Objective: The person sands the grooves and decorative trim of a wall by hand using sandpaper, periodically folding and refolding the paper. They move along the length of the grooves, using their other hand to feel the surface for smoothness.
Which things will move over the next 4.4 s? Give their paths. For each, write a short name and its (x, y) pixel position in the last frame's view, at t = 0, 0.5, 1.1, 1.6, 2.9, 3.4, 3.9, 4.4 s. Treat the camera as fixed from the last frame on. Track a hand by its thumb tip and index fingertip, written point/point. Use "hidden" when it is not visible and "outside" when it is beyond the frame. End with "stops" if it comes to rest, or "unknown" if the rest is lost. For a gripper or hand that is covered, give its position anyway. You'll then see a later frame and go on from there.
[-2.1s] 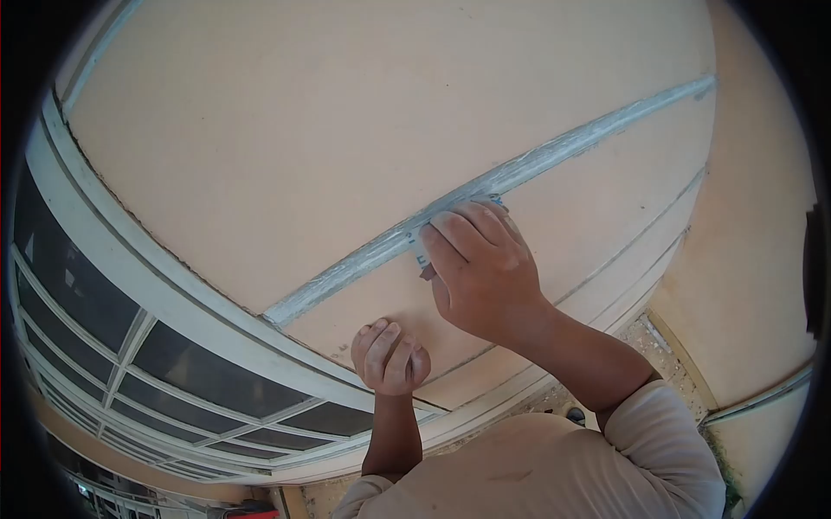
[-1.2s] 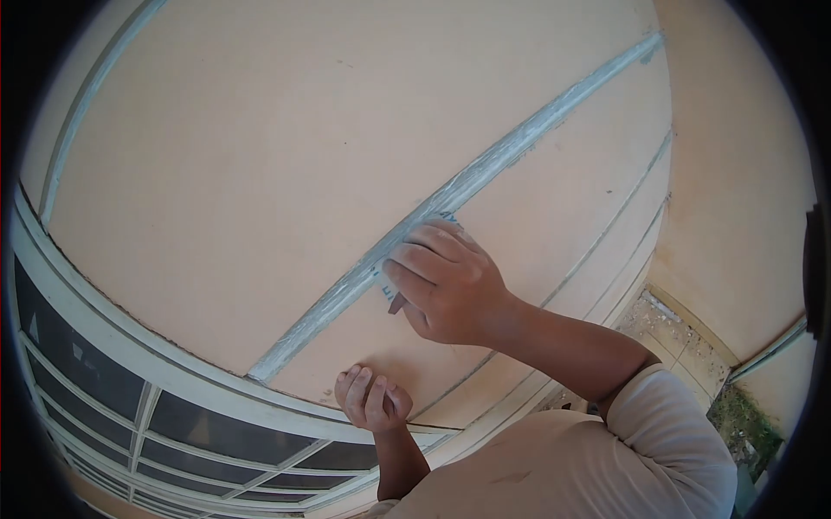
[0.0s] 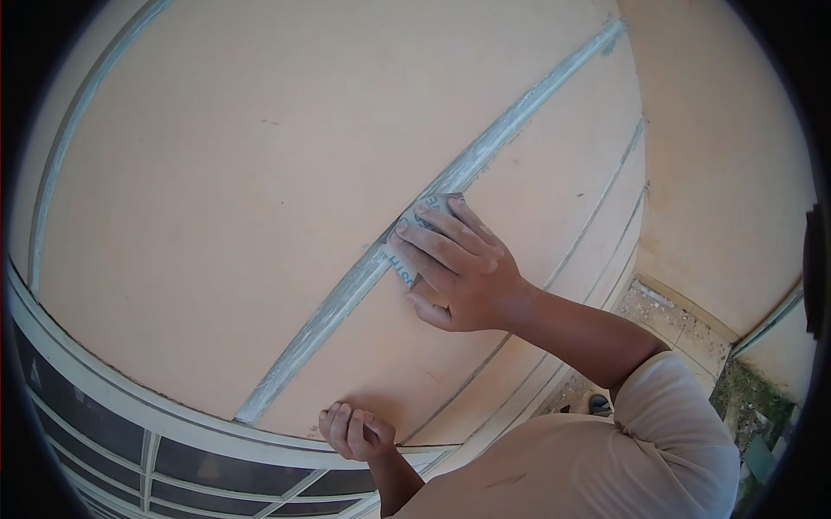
folded sandpaper piece: (418, 236) (445, 213) (499, 174) (496, 146) (488, 157) (488, 158) (481, 160) (447, 193)
right hand: (418, 282)/(405, 243) (435, 235)/(447, 221) (489, 191)/(486, 170) (514, 158)/(504, 153) (519, 146)/(499, 149) (510, 149)/(495, 154) (500, 156)/(487, 156) (456, 190)/(443, 191)

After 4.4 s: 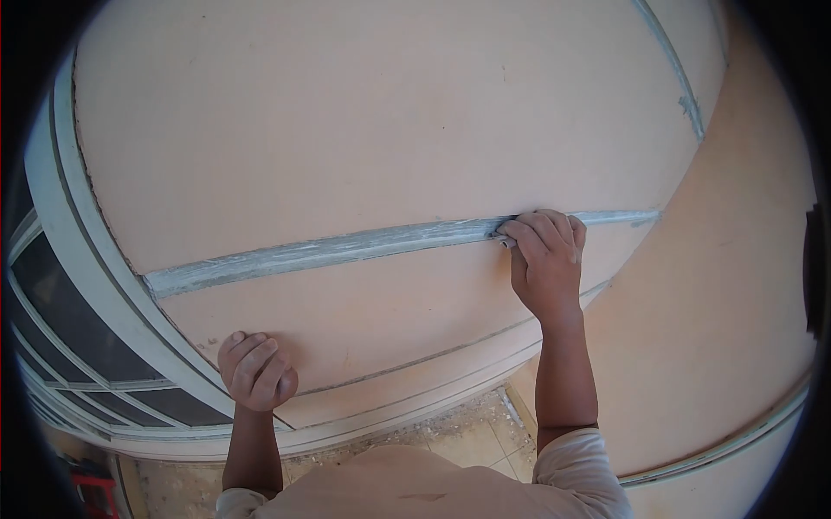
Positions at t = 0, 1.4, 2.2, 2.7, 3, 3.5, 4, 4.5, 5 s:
folded sandpaper piece: (506, 234) (446, 251) (443, 255) (469, 251) (374, 261) (419, 253) (399, 259) (286, 279) (183, 302)
right hand: (512, 237)/(508, 231) (459, 252)/(445, 243) (459, 250)/(445, 240) (476, 254)/(463, 241) (399, 258)/(378, 246) (435, 255)/(417, 243) (416, 257)/(392, 242) (304, 289)/(281, 272) (209, 301)/(175, 290)

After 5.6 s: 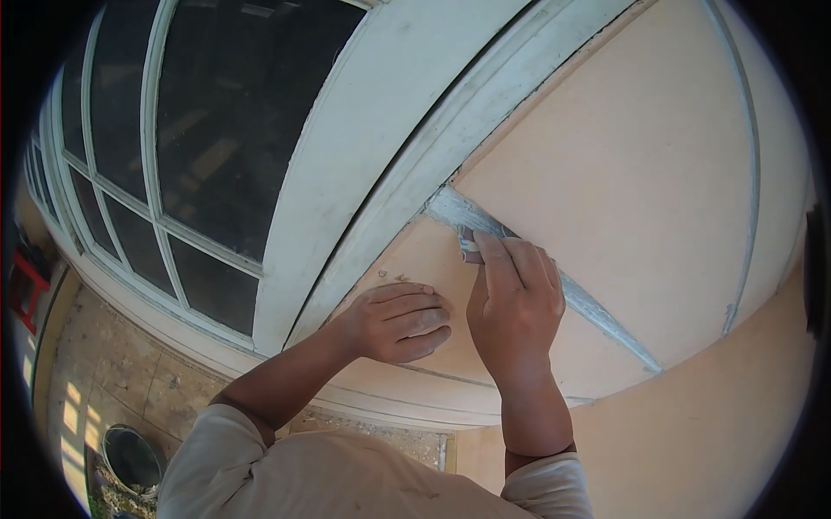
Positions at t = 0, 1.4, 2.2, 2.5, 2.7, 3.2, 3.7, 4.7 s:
folded sandpaper piece: (473, 245) (450, 224) (451, 219) (470, 224) (468, 234) (505, 254) (483, 352) (475, 388)
left hand: (436, 329)/(440, 329) (436, 326)/(440, 327) (437, 327)/(439, 326) (437, 332)/(442, 331) (433, 326)/(441, 326) (427, 332)/(438, 331) (449, 375)/(459, 342) (461, 397)/(457, 391)
right hand: (476, 269)/(477, 235) (482, 243)/(468, 213) (484, 236)/(468, 212) (497, 241)/(481, 218) (496, 243)/(477, 224) (523, 275)/(510, 250) (487, 356)/(490, 344) (482, 393)/(482, 383)

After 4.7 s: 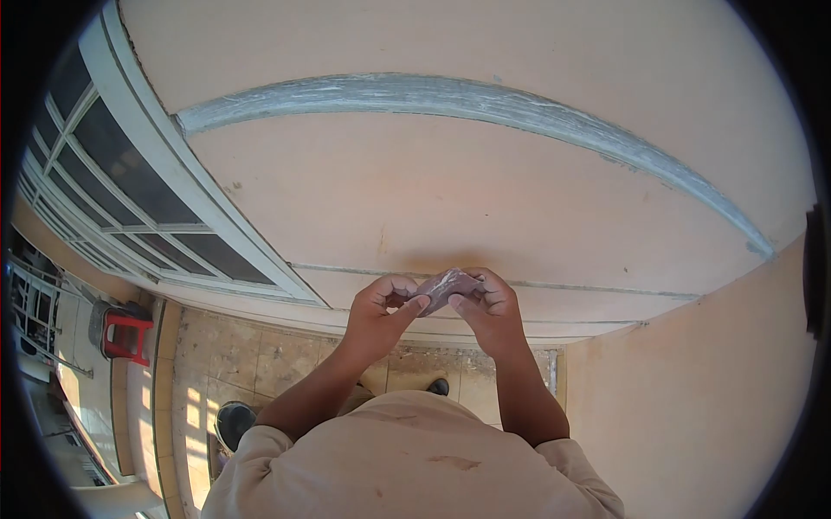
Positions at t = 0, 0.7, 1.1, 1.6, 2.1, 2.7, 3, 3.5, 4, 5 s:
folded sandpaper piece: (444, 288) (317, 261) (241, 126) (239, 125) (233, 128) (217, 132) (240, 128) (274, 124) (236, 134) (231, 127)
left hand: (425, 302)/(420, 294) (295, 270)/(283, 262) (235, 165)/(227, 132) (299, 166)/(240, 109) (235, 144)/(233, 112) (229, 148)/(219, 116) (244, 149)/(235, 113) (266, 152)/(263, 110) (233, 157)/(225, 123) (258, 138)/(241, 110)
right hand: (452, 294)/(453, 280) (345, 265)/(325, 242) (375, 146)/(360, 111) (350, 85)/outside (331, 102)/(332, 12) (325, 107)/(338, 17) unknown

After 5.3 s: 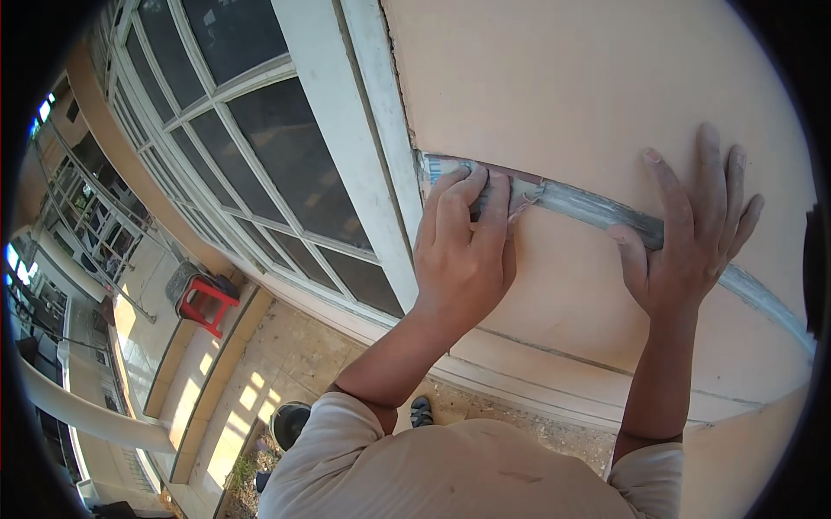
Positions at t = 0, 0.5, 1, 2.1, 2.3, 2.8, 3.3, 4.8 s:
folded sandpaper piece: (491, 189) (568, 206) (483, 185) (472, 223) (400, 217) (396, 221) (505, 200) (469, 190)
left hand: (497, 215)/(501, 173) (560, 231)/(567, 196) (476, 210)/(468, 173) (457, 235)/(454, 218) (412, 229)/(407, 207) (394, 228)/(395, 208) (463, 213)/(494, 180) (449, 216)/(462, 170)
right hand: (610, 220)/(650, 148) (617, 231)/(651, 154) (624, 235)/(654, 153) (624, 246)/(651, 167) (624, 243)/(648, 166) (628, 243)/(654, 166) (613, 240)/(650, 171) (613, 255)/(648, 182)

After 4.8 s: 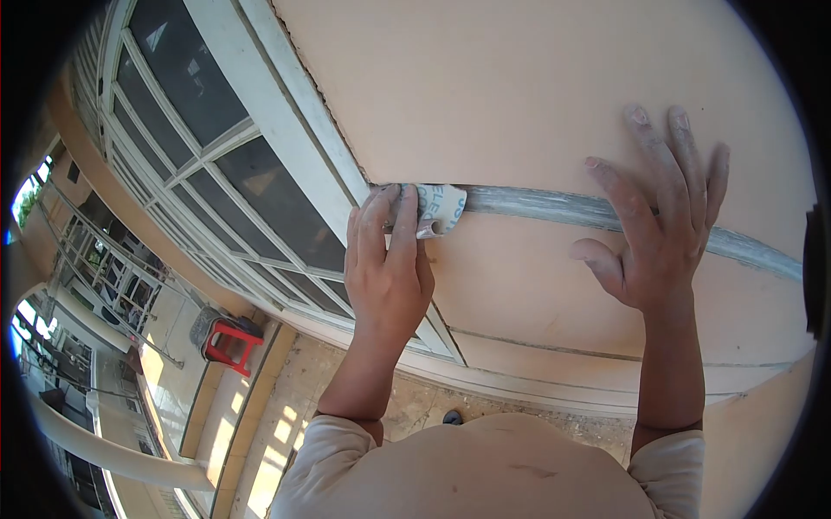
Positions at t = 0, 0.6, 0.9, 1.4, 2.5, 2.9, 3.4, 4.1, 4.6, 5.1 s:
folded sandpaper piece: (428, 209) (443, 313) (440, 308) (533, 386) (738, 397) (771, 293) (767, 281) (729, 272) (713, 261) (781, 287)
left hand: (417, 236)/(417, 192) (450, 318)/(449, 295) (434, 321)/(439, 306) (513, 381)/(517, 361) (650, 370)/(650, 354) (636, 328)/(639, 309) (629, 331)/(636, 320) (641, 319)/(639, 304) (641, 321)/(641, 306) (634, 320)/(638, 307)
right hand: (568, 247)/(596, 162) (576, 230)/(603, 157) (555, 256)/(583, 203) (534, 404)/(541, 395) (727, 396)/(748, 379) (768, 307)/(785, 277) (765, 305)/(778, 276) (725, 278)/(737, 259) (718, 270)/(725, 261) (779, 289)/(785, 276)

